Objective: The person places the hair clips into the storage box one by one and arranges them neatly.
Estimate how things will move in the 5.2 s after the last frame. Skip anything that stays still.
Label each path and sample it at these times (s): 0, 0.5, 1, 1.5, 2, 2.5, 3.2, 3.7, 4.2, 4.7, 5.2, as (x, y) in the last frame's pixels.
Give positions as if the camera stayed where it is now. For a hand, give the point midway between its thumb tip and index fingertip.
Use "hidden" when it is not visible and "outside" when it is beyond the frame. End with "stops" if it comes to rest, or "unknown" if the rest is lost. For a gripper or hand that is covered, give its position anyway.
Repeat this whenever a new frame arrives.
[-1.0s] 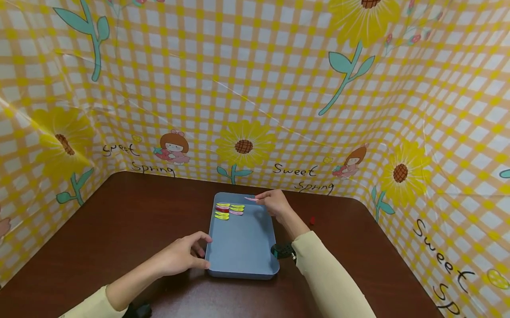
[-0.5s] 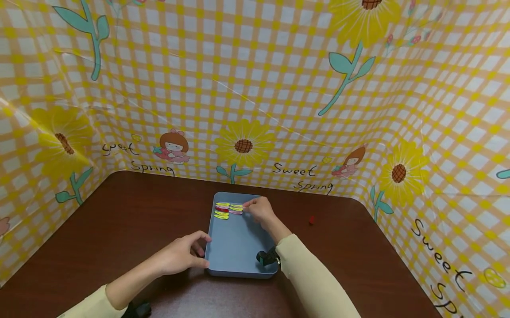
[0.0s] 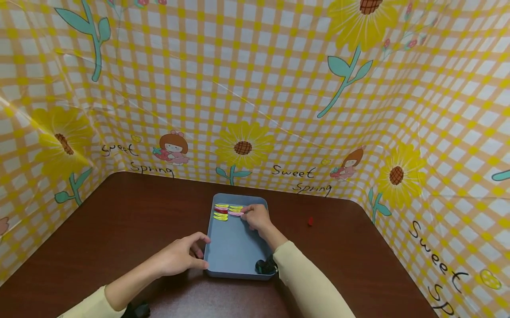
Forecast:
right hand: (255, 213) (254, 215) (254, 216) (254, 215) (263, 207) (274, 205) (299, 203) (313, 208) (323, 214) (328, 218) (324, 220)

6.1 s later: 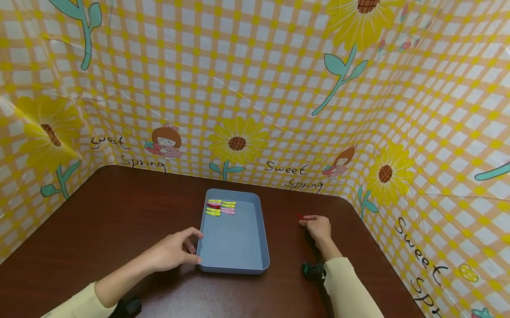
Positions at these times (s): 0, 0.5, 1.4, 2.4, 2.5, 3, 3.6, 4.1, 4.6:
red hair clip: (302, 218) (301, 218) (290, 215) (262, 198) (258, 196) (245, 194) (236, 198) (229, 207) (227, 213)
right hand: (314, 219) (316, 220) (307, 215) (278, 198) (275, 198) (264, 197) (254, 200) (247, 207) (247, 213)

